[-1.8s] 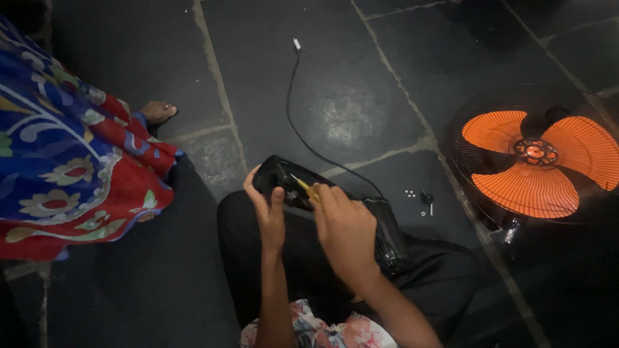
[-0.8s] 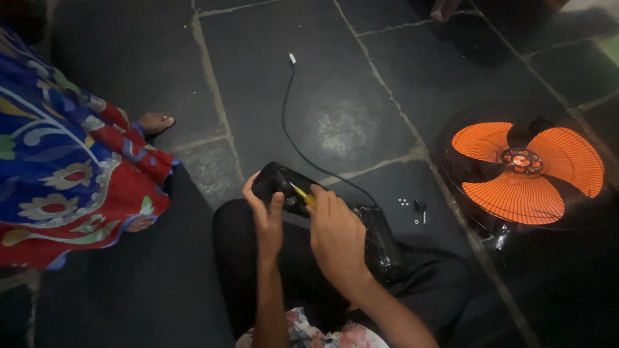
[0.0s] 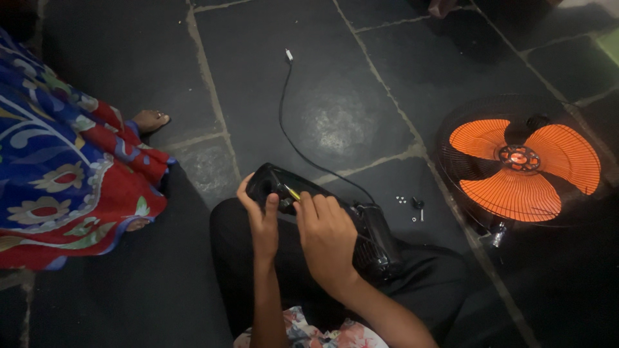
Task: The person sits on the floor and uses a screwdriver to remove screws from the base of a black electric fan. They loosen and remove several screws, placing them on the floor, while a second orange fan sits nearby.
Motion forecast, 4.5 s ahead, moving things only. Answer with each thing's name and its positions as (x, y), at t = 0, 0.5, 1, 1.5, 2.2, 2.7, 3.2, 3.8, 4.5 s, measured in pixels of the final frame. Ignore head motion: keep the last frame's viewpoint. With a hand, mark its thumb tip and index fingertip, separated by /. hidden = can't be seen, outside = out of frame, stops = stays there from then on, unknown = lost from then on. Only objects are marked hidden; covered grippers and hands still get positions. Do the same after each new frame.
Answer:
yellow-handled screwdriver: (297, 197) (294, 197) (301, 202) (310, 203) (298, 199) (306, 199) (302, 201) (320, 213) (324, 215)
left hand: (271, 195)/(254, 176) (271, 195)/(254, 177) (272, 195)/(254, 177) (278, 195)/(257, 176) (273, 195)/(255, 176) (276, 196)/(257, 175) (273, 196)/(256, 175) (289, 205)/(265, 178) (294, 203)/(287, 196)
right hand: (296, 205)/(302, 193) (305, 213)/(303, 196) (304, 220)/(298, 196) (309, 210)/(317, 202) (304, 215)/(304, 198) (315, 218)/(306, 203) (305, 213)/(307, 201) (320, 219)/(321, 207) (319, 223)/(322, 205)

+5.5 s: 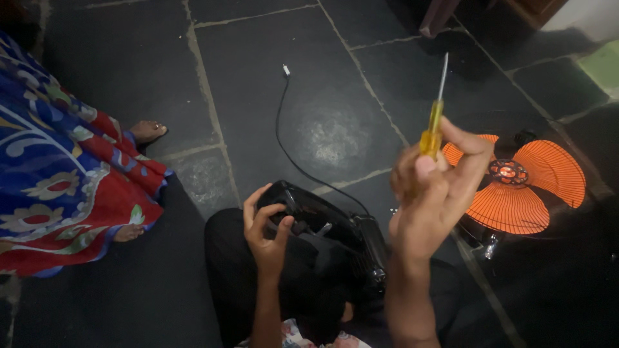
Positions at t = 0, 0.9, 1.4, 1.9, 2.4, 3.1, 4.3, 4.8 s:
yellow-handled screwdriver: (435, 114) (332, 236) (324, 230) (323, 228) (322, 227) (325, 230) (314, 218) (307, 215)
left hand: (294, 215)/(286, 209) (297, 218)/(287, 208) (301, 220)/(292, 209) (304, 221)/(292, 208) (305, 221)/(294, 210) (306, 222)/(293, 210) (301, 218)/(289, 208) (294, 220)/(265, 200)
right hand: (421, 156)/(435, 134) (336, 247)/(342, 235) (325, 238)/(333, 226) (329, 236)/(330, 230) (328, 238)/(328, 228) (330, 241)/(326, 220) (332, 239)/(320, 216) (330, 243)/(314, 213)

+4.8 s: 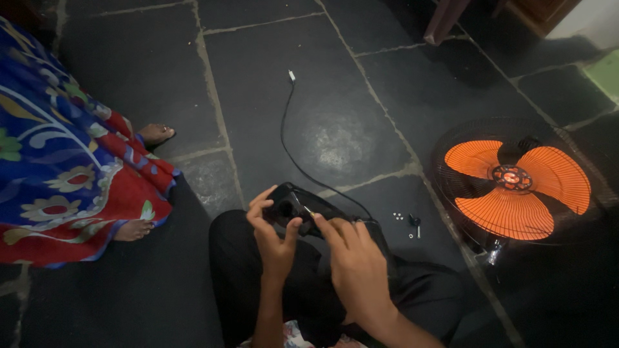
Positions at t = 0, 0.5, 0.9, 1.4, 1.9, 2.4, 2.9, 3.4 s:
yellow-handled screwdriver: (313, 215) (324, 229) (326, 230) (339, 244) (334, 251) (353, 247) (324, 247) (307, 246)
black fan base with cord: (331, 223) (331, 223) (331, 224) (320, 221) (323, 225) (332, 225) (322, 227) (311, 227)
left hand: (300, 219)/(271, 199) (299, 219)/(280, 200) (296, 220)/(291, 204) (263, 205)/(268, 201) (277, 209)/(273, 209) (302, 221)/(289, 214) (262, 216)/(259, 210) (235, 203)/(238, 202)
right hand: (335, 242)/(320, 213) (325, 239)/(327, 220) (327, 245)/(328, 224) (338, 253)/(340, 236) (335, 260)/(335, 244) (350, 255)/(353, 241) (325, 256)/(325, 241) (305, 251)/(306, 237)

